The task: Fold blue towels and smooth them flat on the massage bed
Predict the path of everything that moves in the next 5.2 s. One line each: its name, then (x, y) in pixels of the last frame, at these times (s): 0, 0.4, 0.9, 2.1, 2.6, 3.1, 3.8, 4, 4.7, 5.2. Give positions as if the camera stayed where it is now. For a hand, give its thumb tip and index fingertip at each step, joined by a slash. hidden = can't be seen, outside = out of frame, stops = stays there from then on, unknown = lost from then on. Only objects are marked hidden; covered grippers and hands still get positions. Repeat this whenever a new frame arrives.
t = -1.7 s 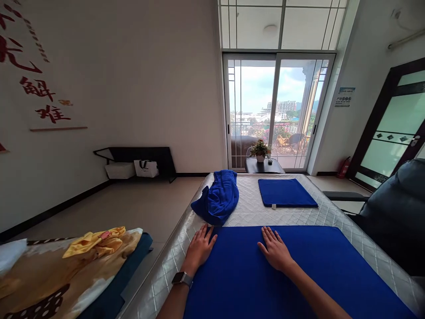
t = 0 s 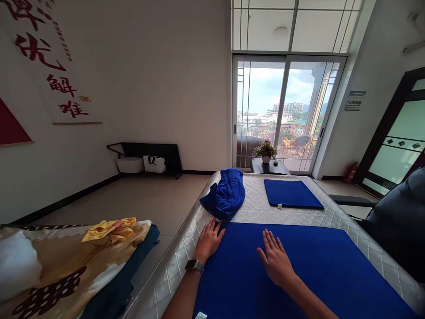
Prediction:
right hand: (260, 248)/(264, 233) (256, 269)/(259, 247) (335, 278)/(336, 259) (366, 291)/(361, 271) (271, 246)/(271, 232) (256, 236)/(259, 225) (310, 236)/(314, 225) (327, 237)/(329, 227) (335, 240)/(337, 229) (333, 235)/(335, 224)

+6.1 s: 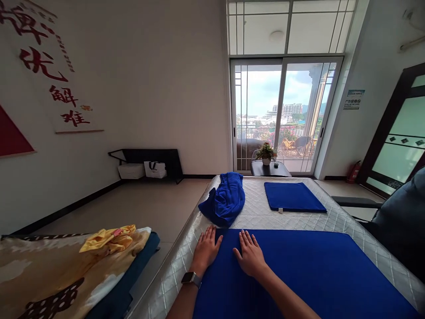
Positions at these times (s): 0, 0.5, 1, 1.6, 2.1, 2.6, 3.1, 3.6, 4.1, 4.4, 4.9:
right hand: (235, 247)/(240, 233) (295, 242)/(300, 230) (334, 243)/(338, 233) (338, 245)/(341, 234) (263, 261)/(268, 243) (241, 288)/(247, 260) (324, 281)/(328, 260) (364, 283)/(368, 267) unknown

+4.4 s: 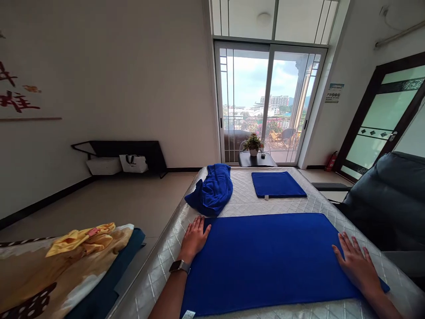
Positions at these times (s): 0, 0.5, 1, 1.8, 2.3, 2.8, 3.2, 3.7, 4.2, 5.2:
right hand: (333, 250)/(339, 235) (247, 236)/(251, 220) (205, 236)/(214, 220) (210, 236)/(219, 220) (223, 233)/(229, 218) (234, 230)/(240, 217) (245, 228)/(250, 215) (262, 224)/(267, 213) (280, 223)/(284, 212) (311, 220)/(314, 212)

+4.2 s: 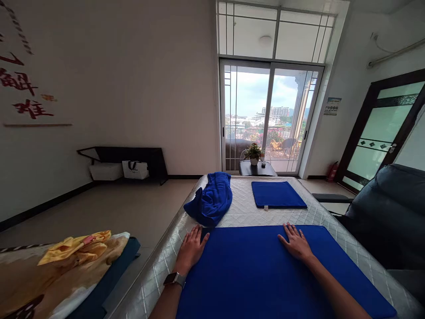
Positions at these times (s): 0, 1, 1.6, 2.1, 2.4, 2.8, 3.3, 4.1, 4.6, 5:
right hand: (279, 235)/(284, 224) (312, 233)/(315, 224) (315, 233)/(320, 225) (229, 256)/(239, 238) (196, 274)/(211, 250) (201, 274)/(214, 251) (224, 267)/(234, 246) (267, 257)/(273, 240) (301, 252)/(305, 237) (317, 250)/(321, 236)

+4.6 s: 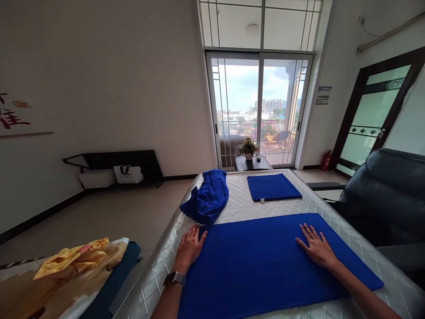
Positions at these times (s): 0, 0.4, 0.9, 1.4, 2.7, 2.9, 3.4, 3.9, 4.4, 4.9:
right hand: (297, 240)/(301, 226) (312, 236)/(315, 223) (317, 235)/(320, 223) (285, 234)/(293, 221) (257, 271)/(261, 248) (277, 267)/(281, 246) (315, 258)/(319, 240) (335, 257)/(337, 240) (339, 258)/(342, 241) (308, 246)/(310, 231)

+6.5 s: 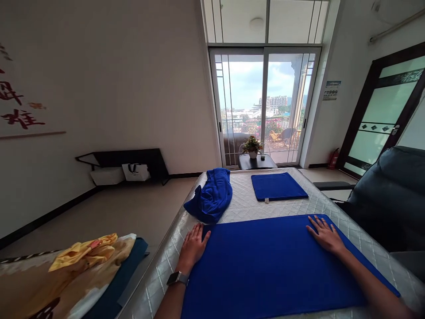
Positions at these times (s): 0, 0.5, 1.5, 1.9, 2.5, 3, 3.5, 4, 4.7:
right hand: (307, 228)/(310, 217) (321, 226)/(325, 216) (238, 242)/(239, 227) (273, 232)/(273, 220) (319, 223)/(318, 214) (319, 224)/(319, 214) (320, 224)/(319, 215) (279, 226)/(278, 216) (222, 248)/(226, 232)

